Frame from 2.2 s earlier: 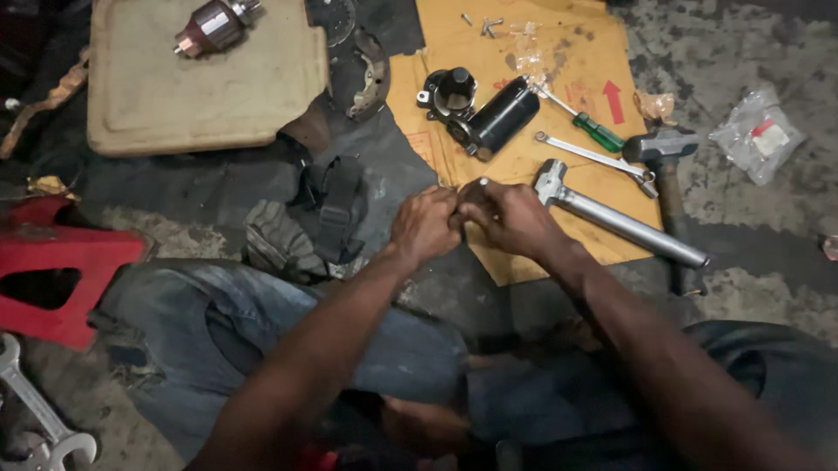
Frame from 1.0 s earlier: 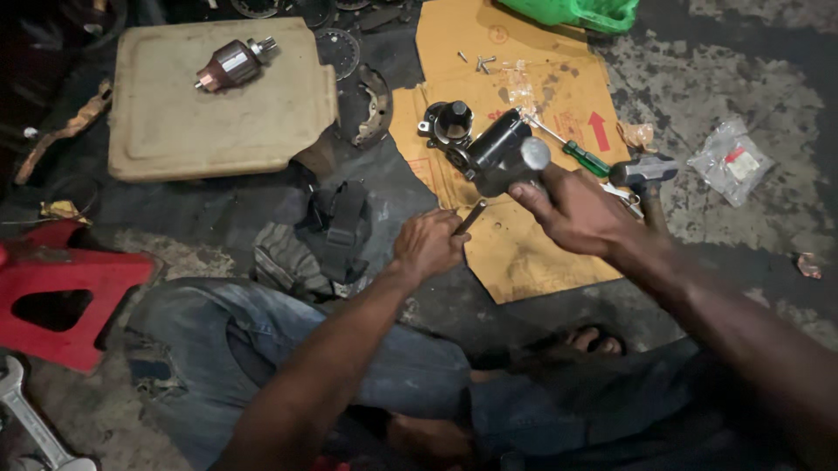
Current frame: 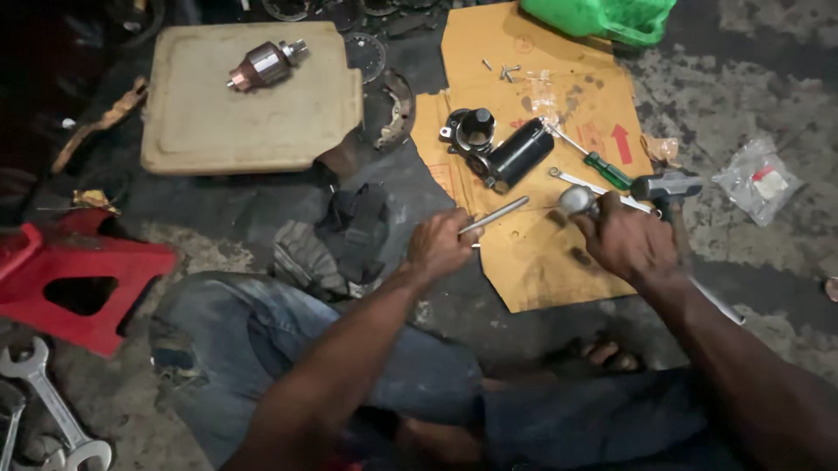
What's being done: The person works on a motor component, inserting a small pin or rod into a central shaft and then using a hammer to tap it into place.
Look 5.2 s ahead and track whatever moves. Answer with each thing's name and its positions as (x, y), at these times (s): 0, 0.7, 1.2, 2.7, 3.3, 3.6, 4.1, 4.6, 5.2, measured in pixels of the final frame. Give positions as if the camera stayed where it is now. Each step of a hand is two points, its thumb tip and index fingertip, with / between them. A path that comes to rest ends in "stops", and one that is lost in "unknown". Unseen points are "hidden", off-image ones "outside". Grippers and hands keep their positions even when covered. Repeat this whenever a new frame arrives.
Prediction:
thin metal punch rod: (494, 216) (495, 225) (529, 215) (516, 232) (529, 235) (530, 243) (546, 228) (513, 221) (502, 227)
left hand: (479, 231)/(465, 230) (480, 253)/(464, 231) (471, 257)/(471, 237) (472, 263)/(470, 244) (493, 236)/(488, 223) (491, 240)/(490, 226) (478, 241)/(480, 227) (466, 257)/(474, 236) (470, 260)/(473, 240)
right hand: (577, 220)/(611, 198) (516, 232)/(514, 221) (530, 223)/(539, 210) (519, 234)/(524, 228) (493, 247)/(492, 234) (496, 245)/(494, 233) (529, 199)/(513, 201) (509, 211)/(497, 207) (502, 214)/(497, 216)

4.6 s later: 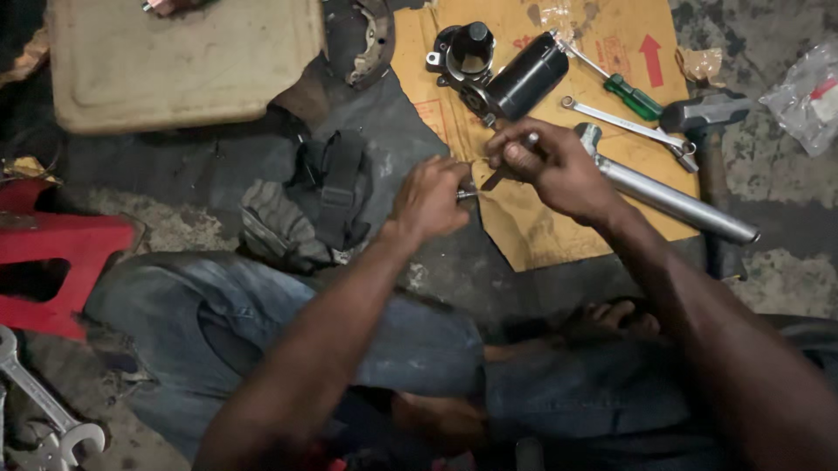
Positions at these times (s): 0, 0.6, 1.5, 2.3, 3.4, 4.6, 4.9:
thin metal punch rod: (509, 162) (496, 170) (493, 166) (491, 169) (524, 165) (508, 163) (495, 166)
right hand: (505, 150)/(491, 146) (496, 154)/(491, 156) (489, 154)/(488, 155) (482, 165)/(484, 167) (509, 142)/(514, 144) (500, 144)/(503, 149) (490, 157)/(492, 156)

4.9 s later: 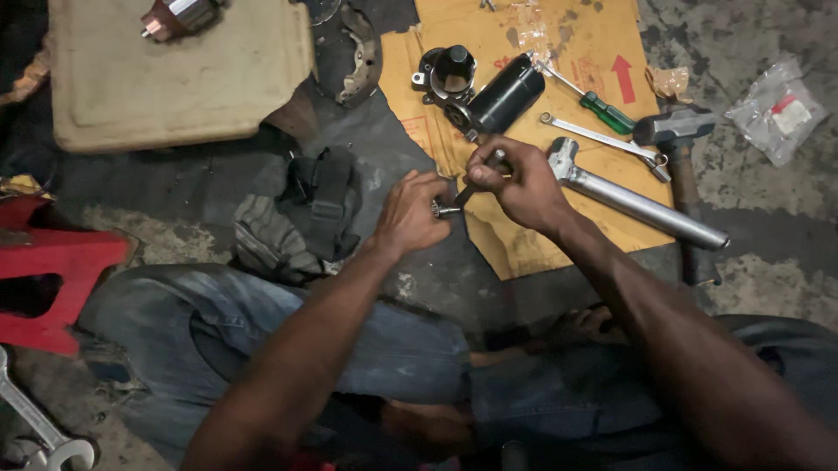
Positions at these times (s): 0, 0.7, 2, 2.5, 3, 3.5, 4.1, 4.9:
thin metal punch rod: (478, 181) (468, 183) (470, 182) (469, 185) (479, 180) (473, 202) (468, 203) (498, 159)
left hand: (442, 219)/(446, 201) (448, 216)/(450, 193) (445, 218)/(455, 183) (446, 217)/(450, 190) (445, 214)/(449, 184) (444, 220)/(445, 202) (444, 222)/(444, 205) (450, 221)/(450, 188)
right hand: (473, 172)/(475, 171) (460, 183)/(462, 179) (463, 180)/(466, 178) (466, 182)/(468, 181) (473, 173)/(478, 172) (463, 218)/(459, 202) (461, 221)/(457, 210) (492, 149)/(477, 146)

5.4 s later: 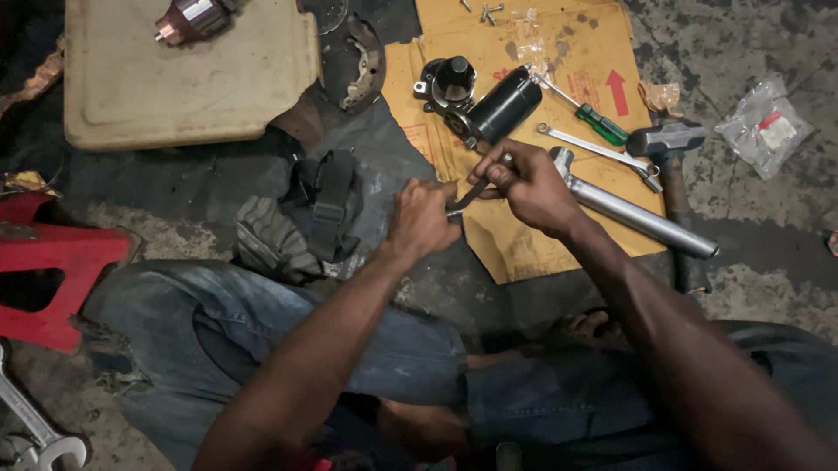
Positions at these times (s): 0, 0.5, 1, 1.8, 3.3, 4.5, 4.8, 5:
silver steel hammer: (625, 211) (625, 211) (625, 211) (625, 211) (650, 114) (603, 225) stops
thin metal punch rod: (481, 184) (476, 188) (476, 189) (469, 183) (472, 183) (462, 173) (474, 179) (473, 178)
left hand: (452, 225)/(450, 201) (449, 226)/(453, 200) (453, 224)/(453, 196) (467, 209)/(459, 201) (468, 206)/(454, 204) (466, 206)/(459, 198) (447, 222)/(452, 199) (445, 219)/(448, 198)
right hand: (488, 167)/(482, 172) (481, 173)/(477, 177) (481, 178)/(475, 180) (470, 179)/(464, 172) (612, 63)/(598, 101) (464, 183)/(474, 161) (471, 184)/(474, 174) (472, 184)/(474, 173)

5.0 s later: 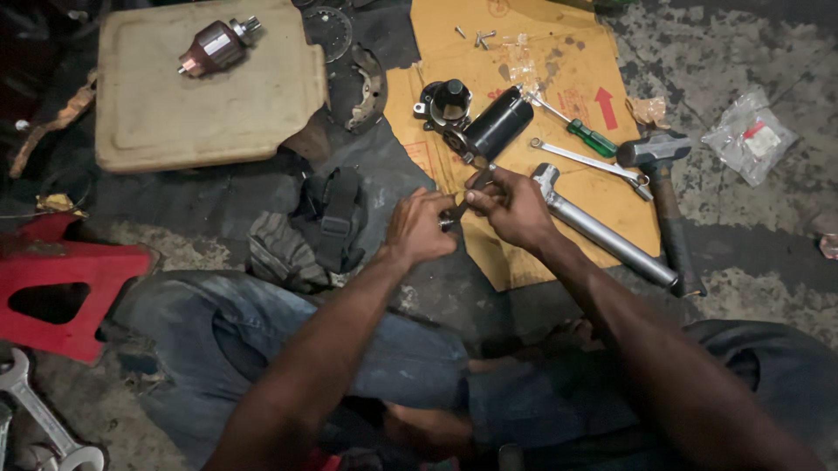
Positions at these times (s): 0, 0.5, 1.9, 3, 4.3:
silver steel hammer: (598, 232) (598, 232) (598, 232) (594, 230) (619, 175)
left hand: (447, 231)/(450, 211) (448, 229)/(455, 201) (451, 225)/(456, 201) (466, 218)/(457, 209) (461, 212)/(452, 208)
right hand: (472, 196)/(473, 187) (470, 194)/(472, 187) (461, 202)/(466, 195) (540, 213)/(562, 192) (574, 147)/(597, 125)

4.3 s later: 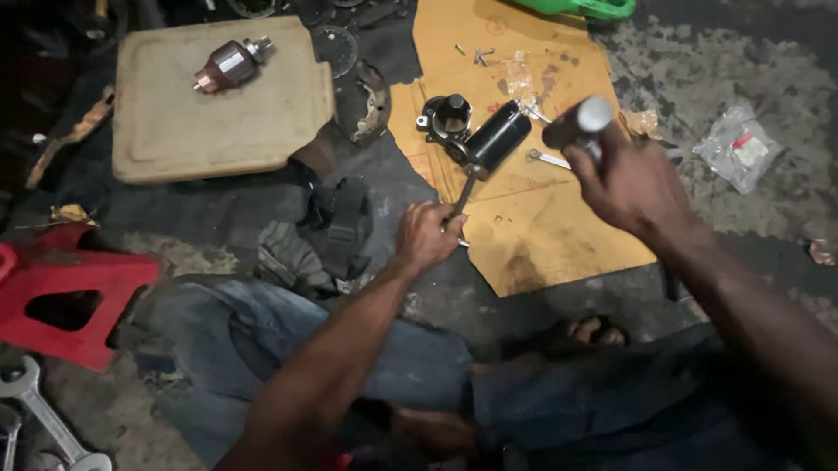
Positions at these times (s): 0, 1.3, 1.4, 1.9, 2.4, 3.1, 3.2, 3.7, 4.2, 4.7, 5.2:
silver steel hammer: (618, 177) (614, 205) stops
thin metal punch rod: (463, 196) (501, 190) (512, 185) (541, 180) (551, 173) (563, 173) (562, 173) (549, 172) (501, 197) (490, 204) (510, 194)
starter drive gear with shaft: (454, 237) (468, 195) (475, 188) (470, 168) (478, 183) (488, 194) (488, 196) (475, 181) (455, 180) (441, 195) (452, 217)
left hand: (463, 217)/(455, 214) (476, 206)/(474, 166) (481, 199)/(480, 165) (491, 186)/(504, 151) (518, 199)/(516, 168) (511, 193)/(514, 158) (509, 195)/(515, 162) (499, 190)/(507, 166) (465, 180)/(467, 169) (457, 186)/(454, 184) (460, 225)/(461, 211)
right hand: (573, 154)/(594, 134) (480, 206)/(474, 199) (485, 194)/(478, 192) (504, 185)/(502, 176) (507, 203)/(551, 191) (512, 197)/(524, 180) (515, 194)/(524, 178) (498, 199)/(511, 181) (494, 219)/(495, 196) (492, 222)/(491, 199) (503, 193)/(509, 177)

